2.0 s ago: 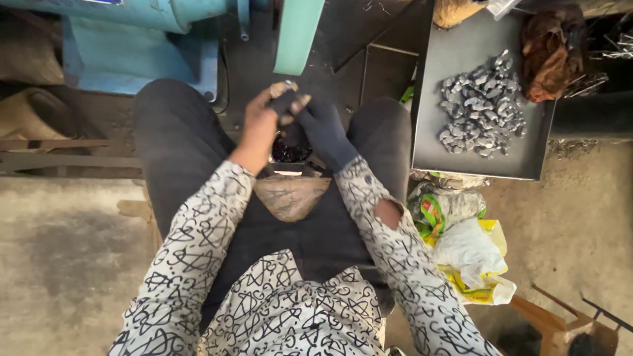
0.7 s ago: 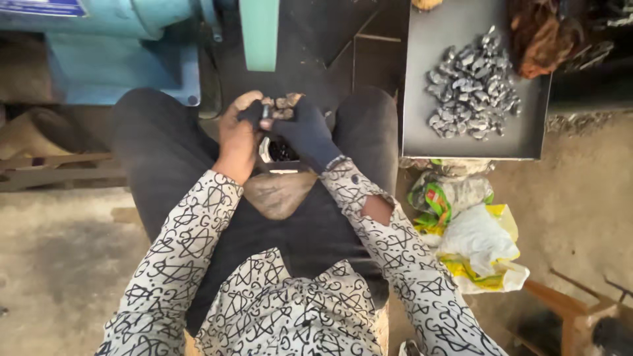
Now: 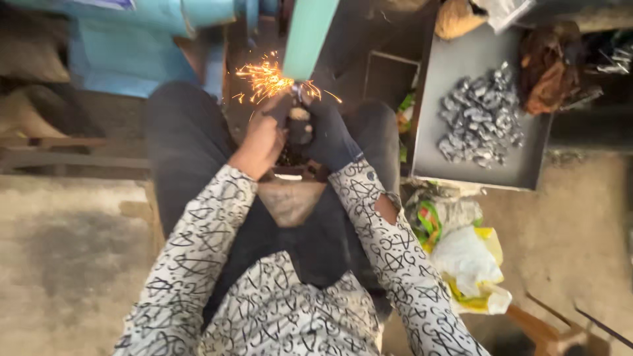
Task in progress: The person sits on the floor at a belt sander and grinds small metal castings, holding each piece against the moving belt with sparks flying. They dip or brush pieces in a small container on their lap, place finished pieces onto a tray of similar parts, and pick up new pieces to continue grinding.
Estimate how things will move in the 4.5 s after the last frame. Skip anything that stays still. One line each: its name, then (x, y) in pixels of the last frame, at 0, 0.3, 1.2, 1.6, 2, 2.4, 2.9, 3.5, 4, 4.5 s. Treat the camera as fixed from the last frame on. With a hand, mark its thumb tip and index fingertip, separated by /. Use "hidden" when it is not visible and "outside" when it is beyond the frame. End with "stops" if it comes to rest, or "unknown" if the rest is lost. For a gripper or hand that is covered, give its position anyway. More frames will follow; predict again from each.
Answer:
small metal casting: (297, 90) (293, 95) (297, 112) (302, 85) (304, 108) (292, 84) hidden hidden hidden hidden
small metal casting: hidden hidden hidden hidden hidden hidden hidden (271, 122) (294, 92) (282, 129)
left hand: (284, 99)/(293, 89) (288, 106)/(295, 97) (290, 107)/(296, 98) (292, 99)/(302, 90) (299, 123)/(303, 97) (292, 93)/(299, 94) (283, 161)/(296, 126) (267, 107)/(272, 102) (285, 99)/(296, 93) (285, 113)/(291, 107)
right hand: (305, 94)/(296, 97) (298, 106)/(299, 104) (303, 117)/(301, 117) (316, 83)/(310, 84) (312, 123)/(315, 114) (295, 105)/(291, 109) (426, 96)/(427, 87) (289, 122)/(287, 119) (307, 98)/(299, 100) (296, 123)/(296, 110)

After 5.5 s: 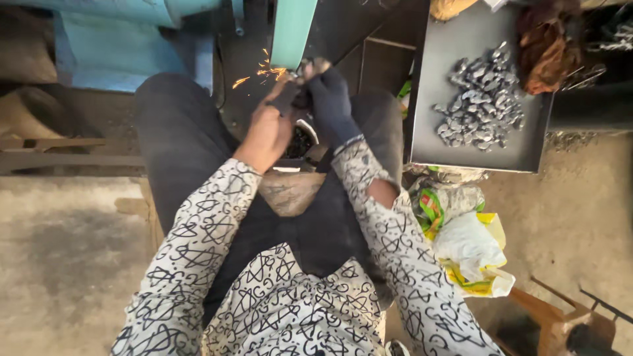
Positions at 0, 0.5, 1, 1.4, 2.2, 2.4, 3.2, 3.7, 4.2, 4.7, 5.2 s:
small metal casting: (439, 108) (439, 108) (439, 108) (398, 73) (289, 80) (289, 81) (304, 81) (292, 77) (289, 82) hidden hidden
left hand: (283, 89)/(294, 81) (287, 94)/(294, 84) (282, 145)/(294, 115) (289, 143)/(311, 117) (274, 91)/(287, 85) (279, 84)/(289, 79) (295, 101)/(300, 81) (280, 91)/(287, 81) (282, 103)/(291, 82) (285, 127)/(293, 100) (297, 161)/(313, 137)
right hand: (305, 72)/(300, 73) (295, 98)/(291, 102) (371, 98)/(385, 82) (390, 86)/(395, 72) (293, 89)/(285, 94) (292, 87)/(284, 93) (311, 85)/(303, 89) (300, 78)/(298, 78) (295, 101)/(292, 105) (337, 99)/(347, 77) (430, 83)/(438, 69)

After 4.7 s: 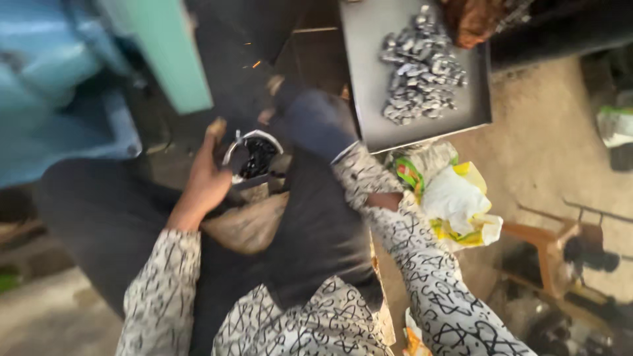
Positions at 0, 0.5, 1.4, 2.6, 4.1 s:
small metal casting: hidden (367, 56) (218, 109) (235, 127) (221, 112)
left hand: (234, 157)/(233, 126) (259, 183)/(268, 154) (209, 123)/(219, 109) (225, 125)/(228, 112) (224, 138)/(228, 117)
right hand: (277, 113)/(280, 87) (367, 64)/(371, 48) (227, 115)/(224, 123) (241, 117)/(239, 128) (236, 133)/(239, 122)

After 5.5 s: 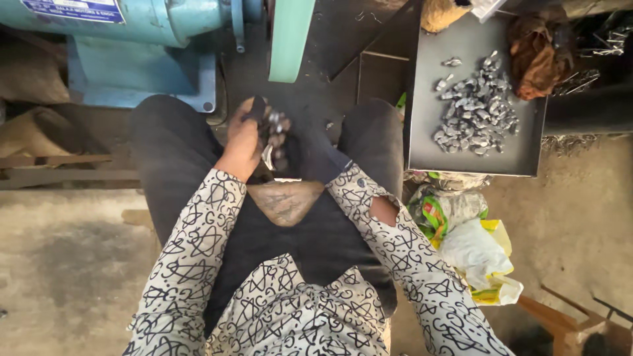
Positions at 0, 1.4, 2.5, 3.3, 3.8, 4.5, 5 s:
small metal casting: (274, 119) (297, 105) (287, 90) hidden hidden hidden hidden
small metal casting: hidden hidden hidden hidden (270, 119) (286, 104) (288, 100)
left hand: (265, 109)/(268, 96) (293, 115)/(297, 96) (284, 100)/(290, 96) (290, 157)/(300, 135) (261, 110)/(262, 103) (277, 107)/(286, 96) (280, 102)/(290, 99)
right hand: (283, 122)/(277, 126) (305, 106)/(299, 112) (288, 109)/(284, 115) (421, 58)/(434, 47) (283, 124)/(279, 124) (291, 107)/(286, 115) (292, 107)/(287, 111)

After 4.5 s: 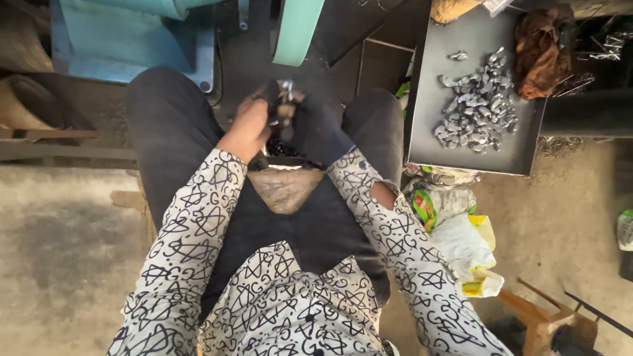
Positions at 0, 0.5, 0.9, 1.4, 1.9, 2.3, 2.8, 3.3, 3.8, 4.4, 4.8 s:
small metal casting: (287, 89) (289, 84) (290, 86) (295, 99) (293, 72) (299, 90) (289, 77) hidden hidden hidden hidden
small metal casting: (446, 81) (446, 81) (446, 81) (446, 81) (446, 81) (446, 81) (446, 81) (358, 98) (266, 115) (288, 77) (280, 116)
left hand: (277, 91)/(286, 80) (281, 86)/(291, 84) (280, 93)/(283, 77) (291, 92)/(296, 82) (281, 98)/(286, 77) (291, 103)/(297, 83) (288, 95)/(296, 83) (324, 171)/(339, 155) (257, 97)/(264, 93) (277, 81)/(288, 71) (271, 97)/(279, 85)
right hand: (292, 92)/(286, 101) (293, 92)/(287, 96) (298, 86)/(293, 89) (302, 94)/(291, 102) (304, 74)/(301, 74) (308, 101)/(305, 97) (293, 98)/(290, 99) (433, 85)/(437, 70) (277, 114)/(273, 113) (293, 79)/(284, 85) (288, 108)/(285, 98)

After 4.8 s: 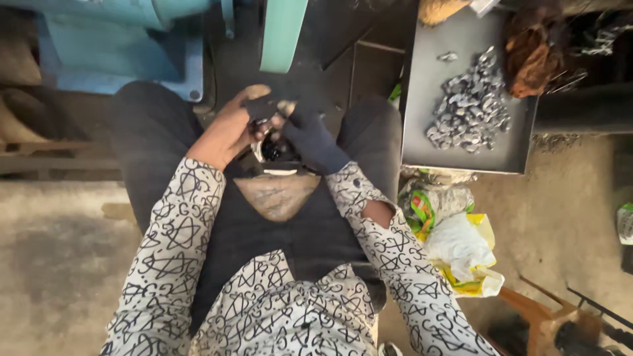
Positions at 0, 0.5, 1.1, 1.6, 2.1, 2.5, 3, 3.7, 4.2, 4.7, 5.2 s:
small metal casting: (271, 123) (296, 84) (281, 105) (288, 90) (273, 82) hidden hidden hidden hidden hidden hidden
small metal casting: (447, 56) (447, 56) (447, 56) (447, 56) (447, 56) (372, 79) (282, 105) (277, 83) (279, 107) (295, 84) (276, 96)
left hand: (262, 104)/(270, 91) (289, 99)/(294, 83) (270, 95)/(278, 90) (285, 117)/(291, 87) (275, 94)/(282, 88) (276, 164)/(288, 133) (270, 123)/(271, 95) (267, 86)/(280, 84) (259, 106)/(265, 89) (289, 107)/(293, 83) (268, 95)/(275, 89)
right hand: (279, 115)/(276, 105) (303, 87)/(296, 91) (280, 110)/(288, 98) (300, 100)/(298, 103) (278, 105)/(278, 105) (433, 64)/(436, 53) (291, 107)/(286, 97) (284, 84)/(276, 91) (280, 106)/(279, 106) (305, 87)/(294, 91) (284, 95)/(287, 91)

